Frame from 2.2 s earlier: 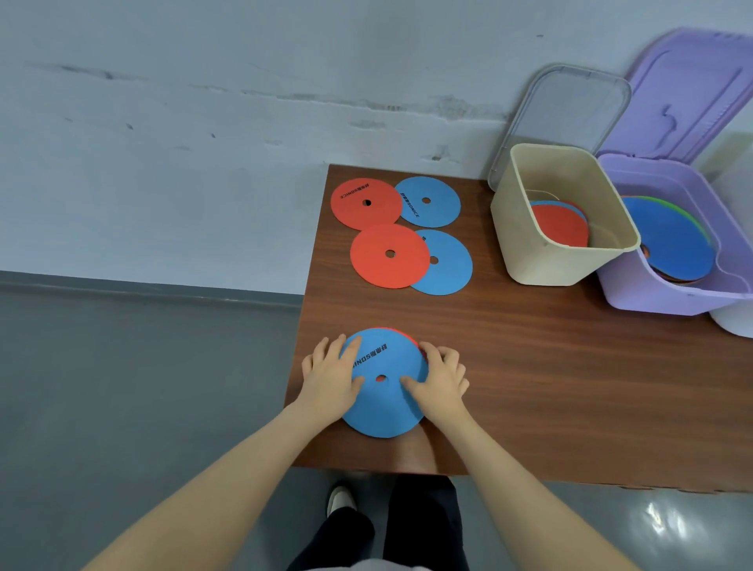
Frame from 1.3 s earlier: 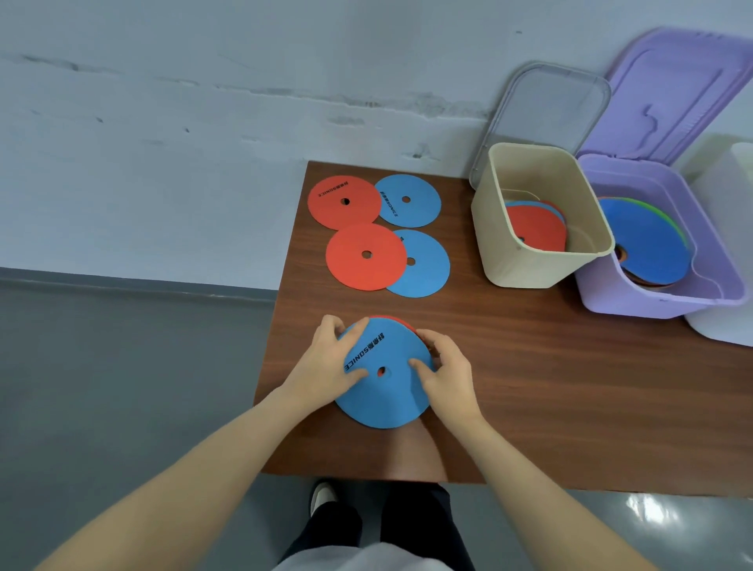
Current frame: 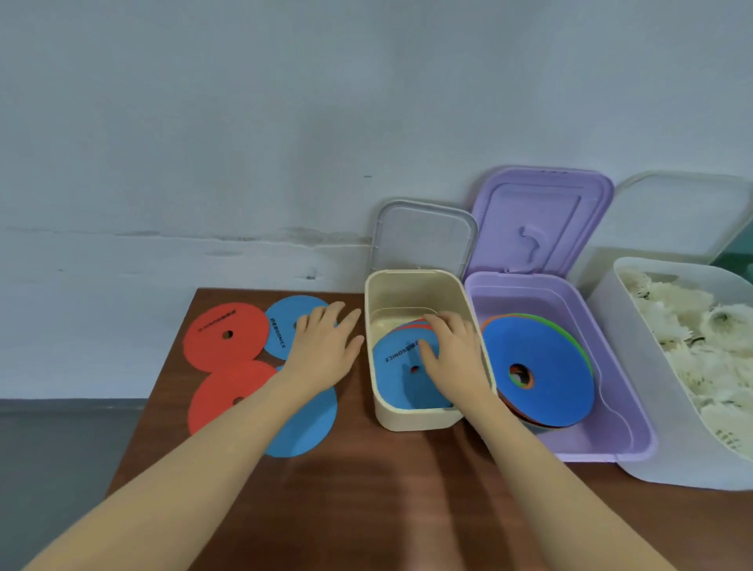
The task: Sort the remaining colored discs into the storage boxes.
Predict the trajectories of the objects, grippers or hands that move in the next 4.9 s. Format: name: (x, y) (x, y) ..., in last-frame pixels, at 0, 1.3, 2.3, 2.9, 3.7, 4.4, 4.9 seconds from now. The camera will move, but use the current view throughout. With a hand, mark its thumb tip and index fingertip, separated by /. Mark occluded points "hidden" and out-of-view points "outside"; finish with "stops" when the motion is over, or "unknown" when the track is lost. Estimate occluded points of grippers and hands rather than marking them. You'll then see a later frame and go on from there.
plain red disc: (232, 398) (270, 428) (229, 341) (246, 345) (284, 358) (245, 454) (248, 460)
blue disc: (299, 414) (275, 378) (227, 295) (227, 308) (257, 398) (230, 399) (193, 518)
red disc with black lettering: (227, 336) (227, 336) hidden (223, 305) (223, 349) (223, 396) (224, 400)
blue disc: (289, 323) (289, 323) (289, 323) (293, 324) (284, 313) (248, 386) (257, 386)
left hand: (361, 335)/(355, 309) (244, 430)/(239, 385) (207, 337)/(192, 301) (234, 341)/(212, 321) (268, 345)/(262, 312) (230, 447)/(212, 391) (225, 452)/(208, 388)
right hand: (424, 340)/(426, 316) (272, 424)/(321, 389) (257, 323)/(267, 304) (288, 321)/(312, 308) (295, 352)/(317, 324) (256, 457)/(275, 405) (265, 462)/(284, 407)

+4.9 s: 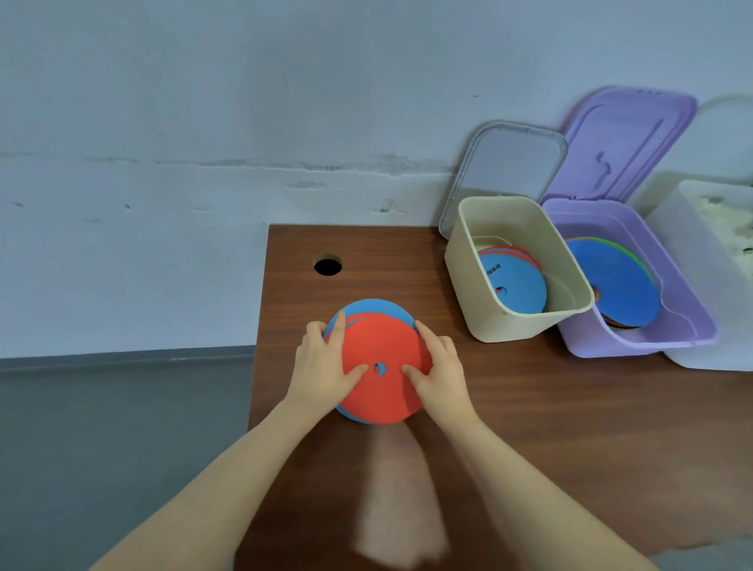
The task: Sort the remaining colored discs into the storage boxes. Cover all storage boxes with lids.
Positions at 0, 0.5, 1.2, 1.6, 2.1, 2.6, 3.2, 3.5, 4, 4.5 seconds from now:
plain red disc: (380, 369) (502, 256) (516, 284) (516, 284) (516, 284) (516, 284) hidden hidden hidden hidden
blue disc: (349, 416) (471, 300) hidden hidden hidden hidden hidden hidden hidden hidden
blue disc: (374, 306) (494, 188) (500, 244) (500, 244) (500, 244) (500, 244) hidden hidden hidden hidden
small translucent gray lid: (505, 175) (505, 175) (505, 175) (505, 175) (510, 169) (545, 177) (520, 253) (516, 253) (517, 253) (511, 259)
left hand: (368, 361)/(339, 307) (489, 248)/(466, 187) (519, 240)/(494, 213) (522, 165)/(503, 125) (513, 148)/(492, 115) (545, 169)/(524, 151) (545, 315)/(509, 304) (526, 320)/(513, 298) (525, 327)/(513, 309) (518, 326)/(501, 300)
right hand: (406, 366)/(416, 319) (536, 254)/(553, 206) (562, 243)/(554, 230) (567, 181)/(584, 143) (556, 173)/(570, 139) (622, 176)/(609, 162) (586, 309)/(578, 294) (576, 314)/(576, 302) (585, 312)/(581, 298) (572, 322)/(571, 311)

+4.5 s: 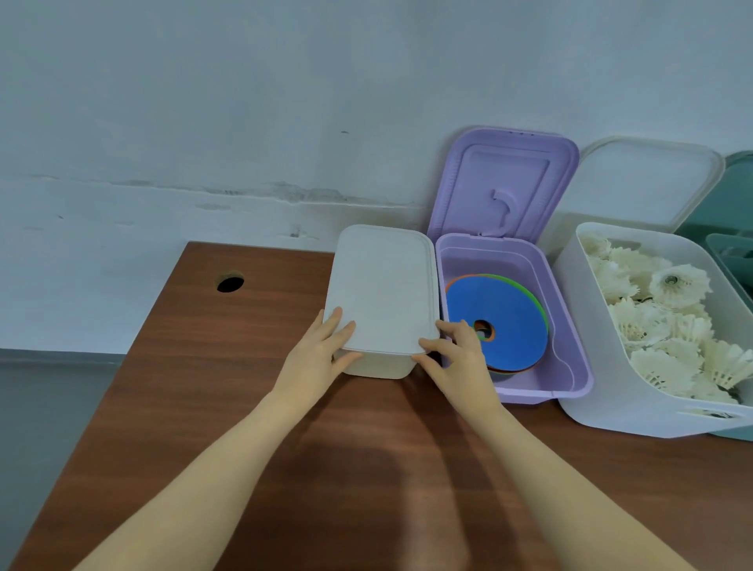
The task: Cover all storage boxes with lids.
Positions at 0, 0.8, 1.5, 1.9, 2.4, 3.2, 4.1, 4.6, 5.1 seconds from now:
purple lid with handle: (504, 188) (504, 188) (504, 188) (504, 188) (504, 188) (504, 188) (504, 188) (506, 186) (533, 178)
left hand: (356, 356)/(349, 328) (376, 313)/(356, 279) (376, 311)/(353, 273) (377, 302)/(352, 265) (376, 301)/(353, 267) (383, 302)/(365, 267) (425, 243)/(405, 218) (491, 165)/(470, 124) (520, 149)/(490, 111)
right hand: (415, 357)/(420, 346) (424, 322)/(429, 308) (425, 318)/(432, 292) (425, 309)/(432, 287) (430, 308)/(433, 287) (427, 307)/(433, 295) (483, 260)/(484, 234) (545, 193)/(575, 152) (593, 170)/(619, 127)

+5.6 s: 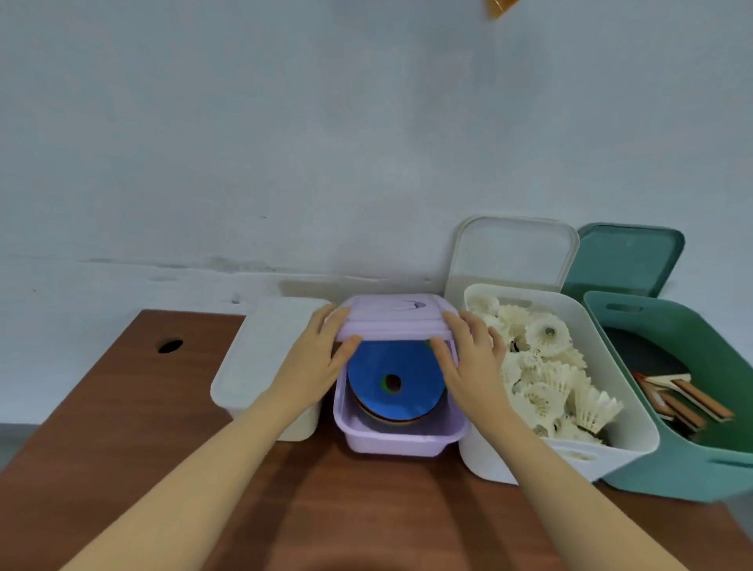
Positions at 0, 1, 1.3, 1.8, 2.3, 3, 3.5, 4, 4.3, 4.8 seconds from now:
purple lid with handle: (394, 317) (398, 361) (400, 361) stops
large white lid: (513, 261) (513, 261) (513, 261) (513, 261) (513, 261) (513, 261) (518, 256) (550, 243) (571, 268) (563, 351)
left hand: (354, 333)/(348, 302) (346, 448)/(343, 406) (356, 440)/(350, 403) (359, 440)/(356, 410) (368, 398)/(368, 372) (501, 258)/(489, 226) (496, 237)/(476, 212) (519, 225)/(496, 196) (538, 256)/(515, 235) (565, 415)/(505, 374)
right hand: (436, 337)/(441, 314) (421, 441)/(418, 419) (426, 437)/(430, 420) (429, 446)/(431, 423) (445, 415)/(444, 396) (584, 266)/(595, 238) (561, 263)/(578, 232) (604, 242)/(631, 208) (659, 272)/(645, 251) (646, 421)/(629, 388)

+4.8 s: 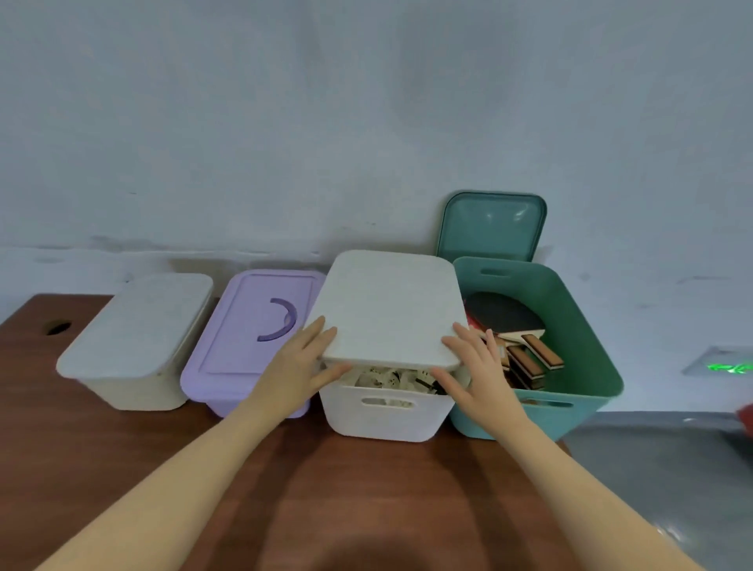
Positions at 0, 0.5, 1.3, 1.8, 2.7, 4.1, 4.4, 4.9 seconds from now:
large white lid: (389, 308) (391, 321) (390, 324) (393, 327) (383, 342) (371, 327) stops
green lid: (492, 230) (492, 230) (492, 230) (492, 230) (492, 230) (492, 230) (494, 229) (515, 211)
left hand: (351, 361)/(333, 332) (357, 393)/(341, 346) (352, 361)/(342, 339) (373, 303)/(361, 280) (366, 292)/(354, 269) (477, 226)/(460, 194) (477, 219)/(457, 190) (494, 190)/(473, 160)
right hand: (432, 365)/(441, 339) (434, 389)/(447, 369) (436, 354)/(444, 342) (433, 304)/(436, 287) (409, 288)/(424, 268) (538, 231)/(551, 203) (529, 234)/(545, 203) (552, 207)/(583, 169)

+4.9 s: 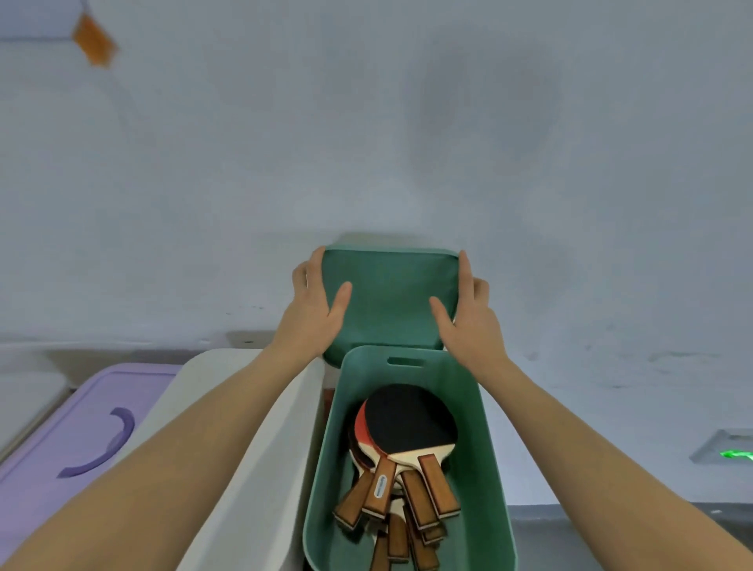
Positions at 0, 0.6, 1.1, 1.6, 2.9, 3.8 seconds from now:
green lid: (391, 300) (383, 389) (398, 457) (402, 453) (409, 451) (405, 469)
left hand: (347, 282)/(323, 246) (326, 421)/(314, 398) outside/(333, 521) outside/(340, 509) (373, 463)/(357, 438) (379, 396)/(358, 364)
right hand: (433, 297)/(464, 250) (444, 440)/(452, 399) outside/(473, 549) outside/(476, 548) (455, 460)/(463, 449) (437, 386)/(451, 358)

